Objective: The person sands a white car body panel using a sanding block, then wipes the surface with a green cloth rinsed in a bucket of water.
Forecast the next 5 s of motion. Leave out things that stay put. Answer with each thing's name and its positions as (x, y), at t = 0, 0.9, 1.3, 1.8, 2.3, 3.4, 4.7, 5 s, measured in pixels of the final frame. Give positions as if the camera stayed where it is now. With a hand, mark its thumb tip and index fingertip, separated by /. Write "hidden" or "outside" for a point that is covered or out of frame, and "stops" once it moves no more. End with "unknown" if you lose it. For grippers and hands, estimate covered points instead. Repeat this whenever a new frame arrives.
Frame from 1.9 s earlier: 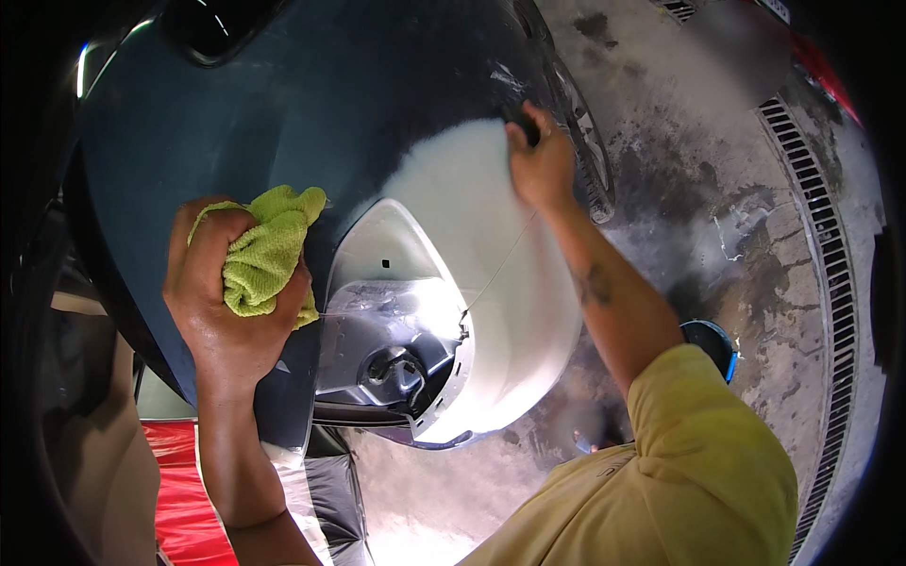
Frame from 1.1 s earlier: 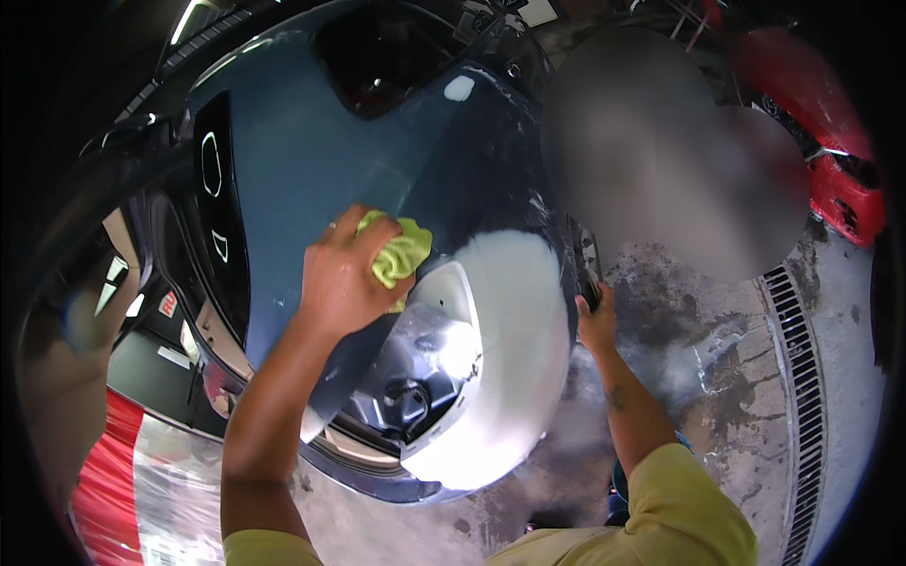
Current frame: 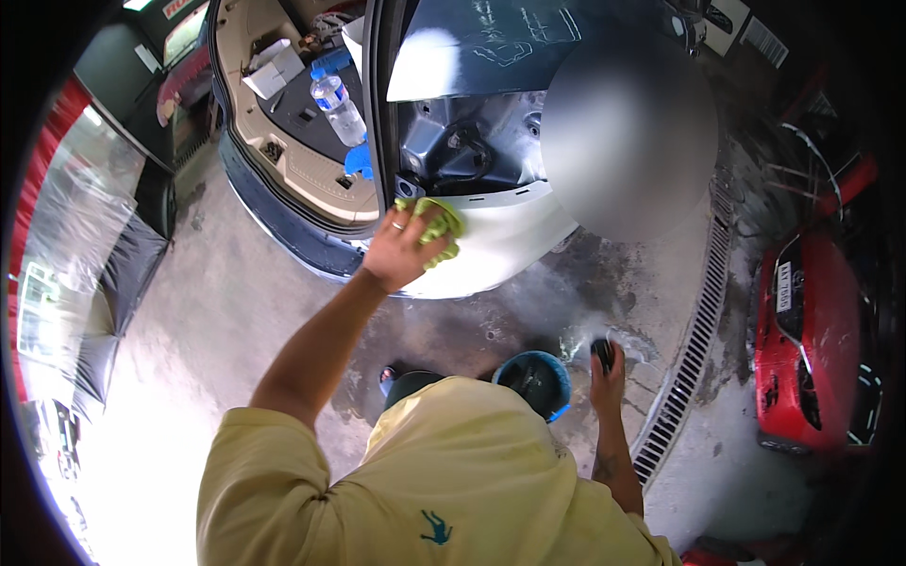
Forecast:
green microfiber cloth: (436, 226) (439, 200) (508, 212) (385, 268) (329, 339) (312, 370) (323, 391) (325, 396)
black sanding block: (603, 354) (549, 387) (567, 379) (566, 204) (464, 222) (447, 212) (436, 206) (451, 199)
left hand: (441, 251)/(454, 239) (445, 229)/(467, 195) (504, 227)/(510, 216) (394, 281)/(392, 268) (334, 347)/(331, 335) (313, 371)/(306, 361) (328, 393)/(317, 387) (330, 399)/(319, 394)
right hand: (596, 357)/(608, 343) (556, 380)/(560, 380) (567, 383)/(569, 378) (573, 221)/(568, 191) (478, 235)/(476, 209) (459, 227)/(453, 203) (437, 233)/(432, 203) (449, 232)/(443, 200)

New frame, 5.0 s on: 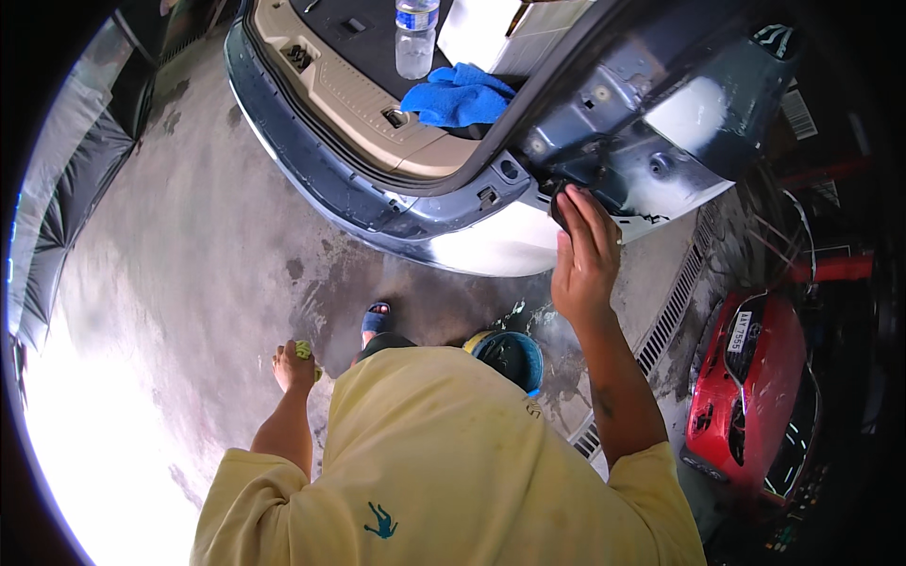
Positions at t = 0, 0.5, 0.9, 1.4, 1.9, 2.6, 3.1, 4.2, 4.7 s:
green microfiber cloth: (303, 352) (308, 338) (306, 322) (286, 343) (294, 321) (290, 332) (279, 332) (273, 358) (273, 348)
black sanding block: (563, 205) (541, 201) (542, 190) hidden hidden (536, 225) (550, 229) (540, 217) (530, 219)
left hand: (309, 357)/(296, 349) (312, 343)/(301, 335) (309, 326)/(298, 317) (292, 344)/(280, 339) (300, 322)/(288, 316) (296, 333)/(284, 328) (283, 336)/(272, 331) (279, 361)/(267, 358) (279, 349)/(267, 346)
right hand: (548, 238)/(554, 202) (527, 230)/(531, 195) (542, 216)/(541, 184) (518, 258)/(538, 203) (533, 257)/(528, 208) (539, 245)/(535, 215) (542, 246)/(535, 218) (534, 235)/(537, 200) (543, 233)/(522, 206)

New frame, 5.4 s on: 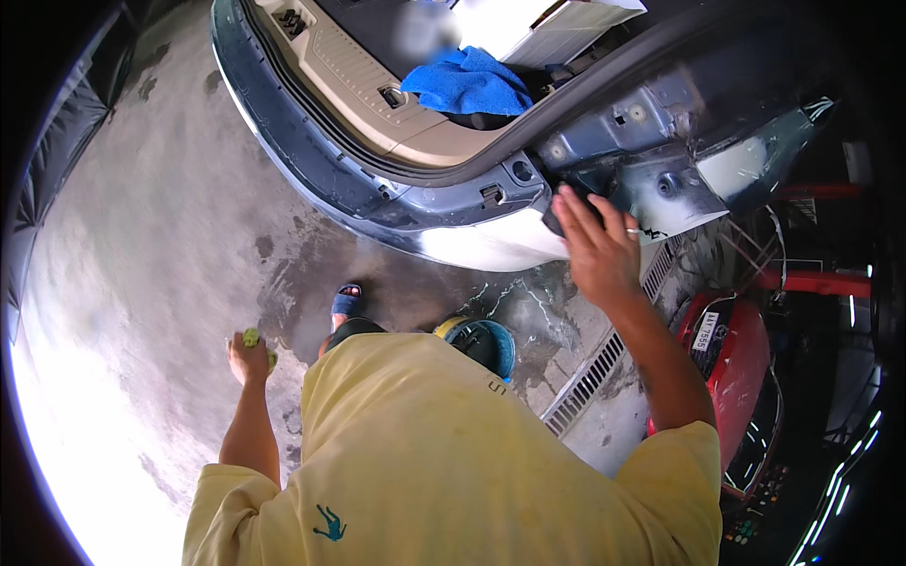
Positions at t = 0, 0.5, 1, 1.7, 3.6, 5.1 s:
green microfiber cloth: (252, 340) (502, 251) (492, 251) (462, 263) (488, 255) (496, 254)
black sanding block: (566, 214) (601, 279) (569, 258) (525, 220) (596, 243) (646, 219)
left hand: (261, 338)/(249, 336) (495, 263)/(533, 206) (482, 261)/(526, 205) (457, 271)/(489, 212) (476, 260)/(532, 201) (484, 255)/(533, 195)
right hand: (570, 237)/(556, 200) (599, 301)/(607, 266) (564, 283)/(574, 240) (533, 243)/(522, 203) (580, 261)/(593, 232) (632, 237)/(637, 205)

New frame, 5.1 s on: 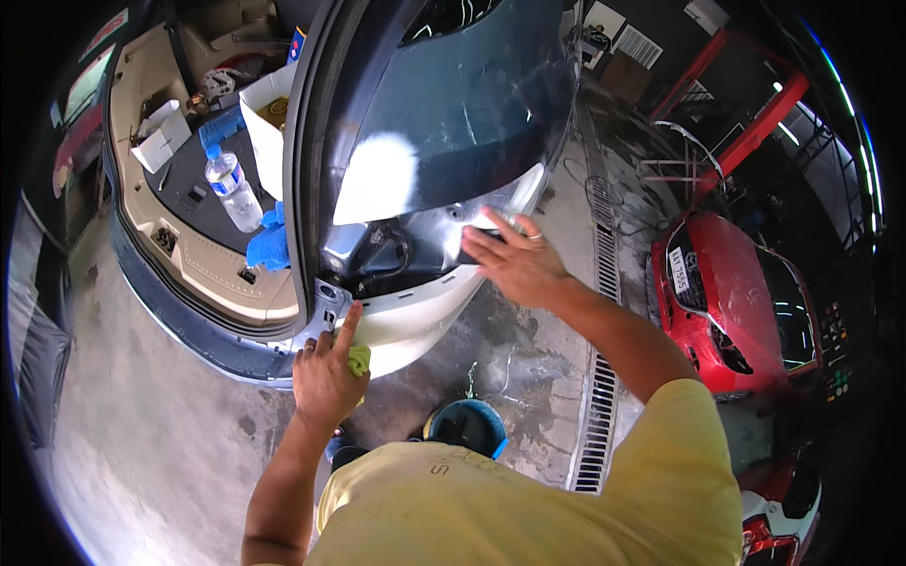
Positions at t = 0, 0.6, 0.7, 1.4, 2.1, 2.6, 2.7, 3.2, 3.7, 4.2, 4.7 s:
black sanding block: (480, 246) (476, 253) (472, 234) (463, 239) (464, 245) (442, 249) (463, 250) (478, 242) (498, 225) (499, 222) (492, 219)
right hand: (477, 272)/(464, 241) (468, 293)/(460, 236) (453, 288)/(445, 228) (438, 291)/(445, 228) (442, 303)/(451, 241) (437, 301)/(428, 240) (451, 305)/(440, 244) (446, 301)/(453, 236) (466, 273)/(479, 217) (470, 274)/(472, 219) (457, 277)/(455, 220)

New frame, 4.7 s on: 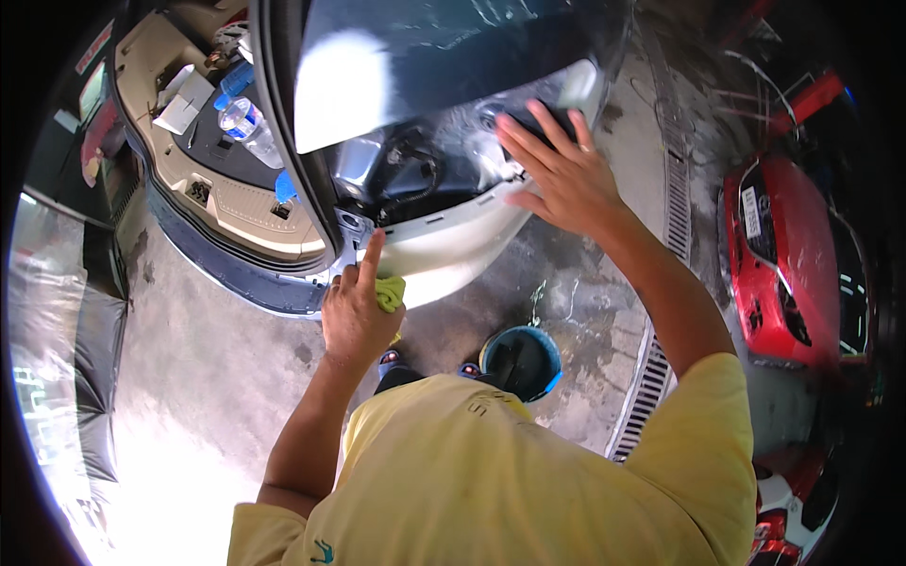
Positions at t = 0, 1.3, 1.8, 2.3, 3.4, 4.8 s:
green microfiber cloth: (388, 293) (381, 292) (494, 143) (498, 178) (468, 211) (471, 218)
black sanding block: (538, 130) (531, 148) (559, 267) (565, 265) (558, 159) (594, 135)
left hand: (389, 307)/(376, 234) (382, 295)/(359, 229) (483, 183)/(513, 149) (499, 194)/(501, 157) (472, 224)/(472, 193) (471, 233)/(474, 206)
right hand: (499, 197)/(493, 132) (497, 187)/(512, 140) (568, 252)/(570, 249) (590, 252)/(579, 240) (555, 180)/(551, 155) (573, 111)/(587, 130)

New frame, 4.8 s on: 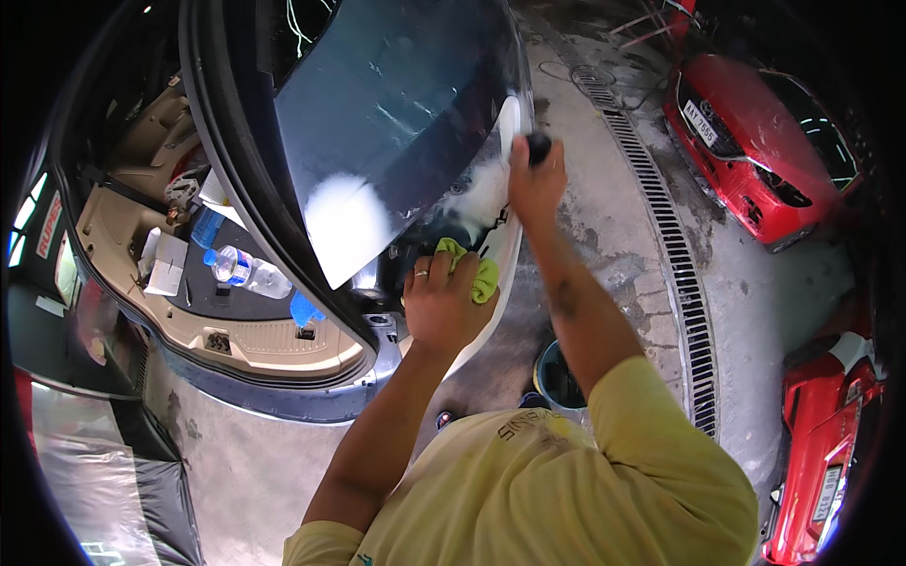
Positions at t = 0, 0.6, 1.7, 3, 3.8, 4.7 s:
green microfiber cloth: (474, 272) (464, 274) (459, 272) (459, 294) (461, 269) (463, 270)
black sanding block: (537, 149) (525, 141) (479, 159) (479, 122) (501, 103) (499, 112)
right hand: (510, 138)/(529, 147) (504, 125)/(520, 129) (472, 177)/(489, 136) (476, 133)/(487, 111) (478, 122)/(501, 100) (481, 137)/(490, 113)

